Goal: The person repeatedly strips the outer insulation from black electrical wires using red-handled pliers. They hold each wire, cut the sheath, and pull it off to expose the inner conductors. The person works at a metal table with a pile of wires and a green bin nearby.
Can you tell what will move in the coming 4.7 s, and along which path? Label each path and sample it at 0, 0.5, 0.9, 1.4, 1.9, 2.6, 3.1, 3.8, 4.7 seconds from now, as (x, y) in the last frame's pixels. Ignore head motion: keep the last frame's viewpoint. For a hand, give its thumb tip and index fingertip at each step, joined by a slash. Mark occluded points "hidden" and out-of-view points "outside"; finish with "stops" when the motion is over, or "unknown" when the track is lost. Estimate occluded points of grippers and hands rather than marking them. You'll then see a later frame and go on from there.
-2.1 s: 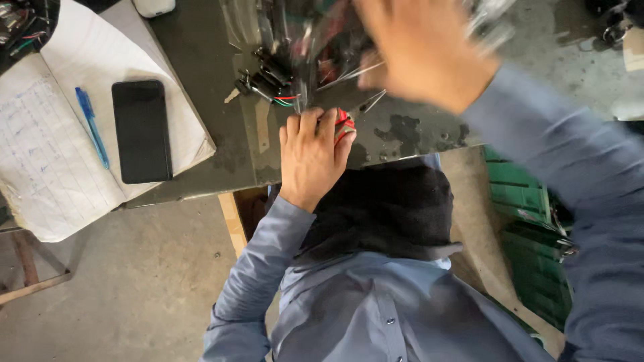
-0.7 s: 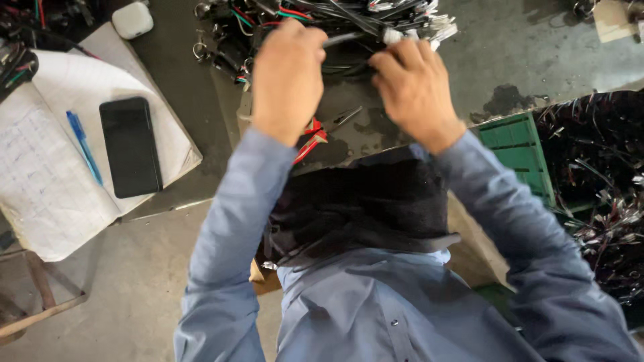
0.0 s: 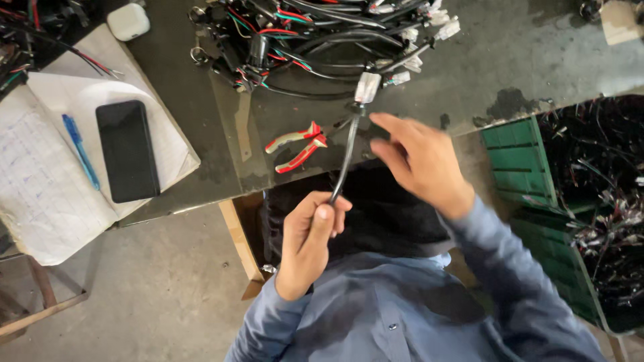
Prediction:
red-handled pliers: (312, 138) (312, 138) (312, 138) (312, 138) (312, 138) (312, 138) (312, 138) (355, 193) (353, 196)
black wire harness with switch: (345, 166) (381, 171) (290, 173) (319, 135) (294, 153) (287, 165) (289, 166) (321, 120) (330, 114)
left hand: (324, 207)/(344, 209) (355, 206)/(359, 196) (294, 196)/(317, 202) (335, 196)/(321, 164) (345, 209)/(331, 192) (351, 204)/(352, 189) (358, 210)/(347, 180) (366, 201)/(360, 182) (358, 205)/(346, 196)
right hand: (383, 141)/(387, 116) (379, 168)/(366, 173) (345, 227)/(341, 204) (350, 208)/(344, 181) (347, 219)/(339, 187) (355, 211)/(357, 194) (363, 210)/(356, 199) (375, 202)/(363, 168) (382, 185)/(382, 159)

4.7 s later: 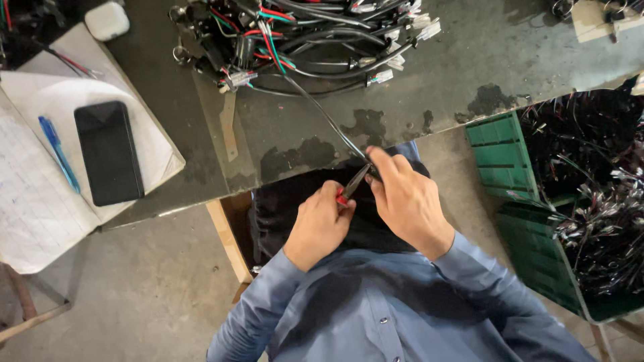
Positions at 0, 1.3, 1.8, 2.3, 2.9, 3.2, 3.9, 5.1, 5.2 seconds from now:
red-handled pliers: (346, 194) (313, 114) stops
black wire harness with switch: hidden hidden (363, 149) (399, 170) (277, 166) (266, 150) (273, 153) (292, 164) (339, 137)
left hand: (351, 203)/(340, 194) (291, 102)/(276, 68) (332, 210)/(307, 160) (349, 200)/(354, 196) (286, 202)/(309, 205) (286, 183)/(301, 176) (330, 195)/(316, 178) (362, 211)/(356, 187) (351, 188)/(324, 136)
right hand: (375, 182)/(374, 156) (400, 157)/(421, 138) (345, 219)/(334, 193) (392, 159)/(391, 163) (338, 223)/(334, 204) (341, 204)/(341, 183) (337, 211)/(339, 186) (367, 215)/(361, 206) (370, 206)/(364, 190)

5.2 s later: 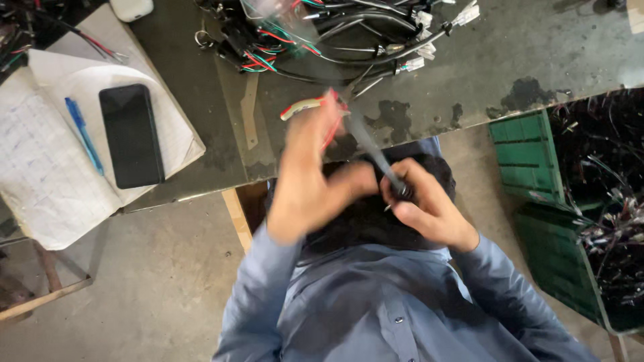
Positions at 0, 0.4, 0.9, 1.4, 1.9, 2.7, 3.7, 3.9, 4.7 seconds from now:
red-handled pliers: (333, 102) (338, 219) (350, 193) (340, 204) (348, 201) (351, 191) (321, 102) stops
black wire harness with switch: (357, 126) (354, 110) (314, 140) (303, 136) (305, 131) (300, 155) hidden hidden hidden
black wire harness with switch: hidden hidden hidden hidden hidden hidden (361, 13) (313, 87) (298, 141)
left hand: (368, 181)/(343, 125) (350, 229)/(345, 213) (364, 202)/(357, 185) (346, 215)/(339, 201) (353, 209)/(341, 204) (360, 201)/(352, 183) (300, 54)/(298, 45) (318, 171)/(328, 172) (303, 184)/(323, 196)
right hand: (387, 202)/(381, 183) (387, 199)/(383, 176) (375, 200)/(362, 171) (360, 193)/(355, 169) (371, 185)/(368, 165) (374, 204)/(377, 183) (366, 203)/(371, 187) (393, 178)/(388, 163) (357, 216)/(352, 194)

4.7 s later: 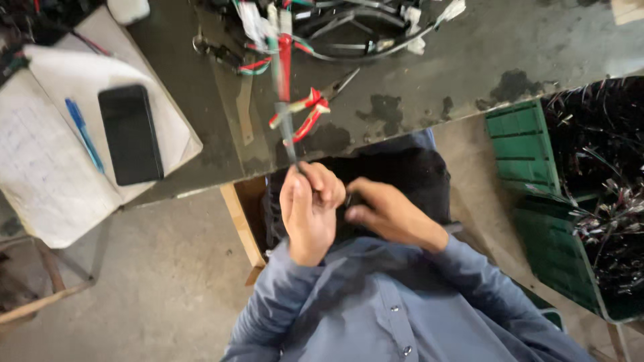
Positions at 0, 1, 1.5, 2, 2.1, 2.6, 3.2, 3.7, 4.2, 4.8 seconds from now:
red-handled pliers: (316, 103) (316, 103) (316, 103) (316, 103) (316, 103) (316, 103) (354, 194) (339, 198) (344, 200) (335, 203)
black wire harness with switch: (290, 146) (290, 143) (300, 140) (279, 162) (288, 161) (356, 116) (305, 156) (300, 146) (303, 150) (301, 152)
left hand: (295, 185)/(315, 196) (337, 192)/(324, 171) (339, 194)/(325, 172) (348, 192)/(349, 179) (351, 203)/(354, 185) (337, 147)/(303, 106) (368, 199)/(365, 178) (345, 208)/(337, 196) (359, 204)/(348, 198) (347, 204)/(335, 196)
right hand: (350, 216)/(345, 195) (347, 207)/(349, 180) (345, 211)/(341, 186) (353, 197)/(356, 184) (356, 202)/(357, 191) (375, 180)/(372, 161) (371, 202)/(355, 172) (357, 187)/(355, 169) (356, 185)/(361, 168) (374, 184)/(375, 177)

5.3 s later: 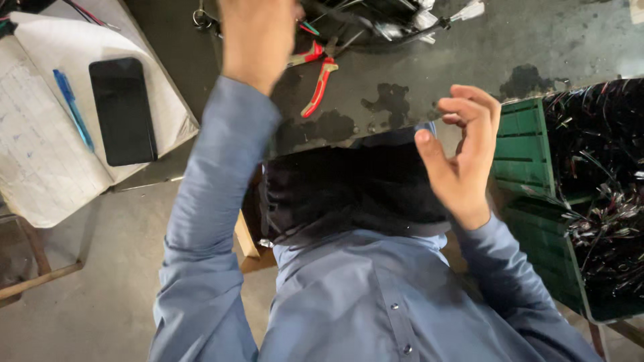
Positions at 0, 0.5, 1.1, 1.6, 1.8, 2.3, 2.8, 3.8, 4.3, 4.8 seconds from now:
black wire harness with switch: hidden hidden (391, 165) (339, 132) (273, 146) (318, 119) (319, 124) (379, 101) (348, 85) (358, 80)
black wire harness with switch: hidden (319, 40) (314, 46) (314, 46) (314, 46) (314, 46) (314, 46) (314, 46) (254, 22) (263, 33)
right hand: (427, 135)/(455, 112) (361, 115)/(374, 61) (423, 115)/(395, 141) (345, 200)/(348, 180) (353, 191)/(357, 173) (358, 183)/(357, 160) (356, 187)/(356, 163) (382, 175)/(381, 155) (368, 173)/(372, 145) (370, 154)/(376, 130)

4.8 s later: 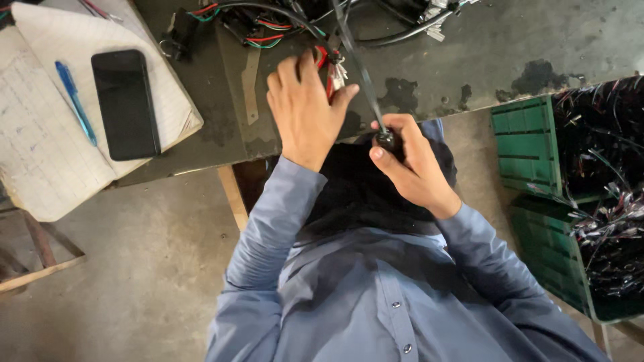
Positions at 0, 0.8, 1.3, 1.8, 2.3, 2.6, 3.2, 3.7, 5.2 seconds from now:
red-handled pliers: (325, 65) (374, 169) (351, 178) (360, 180) (362, 182) (372, 185) (369, 53) stops
black wire harness with switch: (362, 75) (335, 107) (328, 107) (325, 112) (323, 117) (398, 133) hidden hidden hidden
black wire harness with switch: hidden hidden hidden hidden hidden hidden outside (405, 160) (402, 177)
left hand: (350, 90)/(307, 49) (384, 176)/(378, 160) (359, 188)/(347, 178) (370, 189)/(359, 181) (370, 188)/(362, 173) (375, 185)/(364, 173) (229, 31)/(222, 15) (381, 192)/(381, 181) (387, 187)/(381, 197)
right hand: (374, 151)/(380, 127) (392, 182)/(379, 149) (378, 169)/(376, 148) (374, 166)/(384, 145) (381, 177)/(391, 160) (442, 151)/(448, 140) (402, 151)/(414, 119) (406, 145)/(387, 154) (522, 130)/(452, 156)

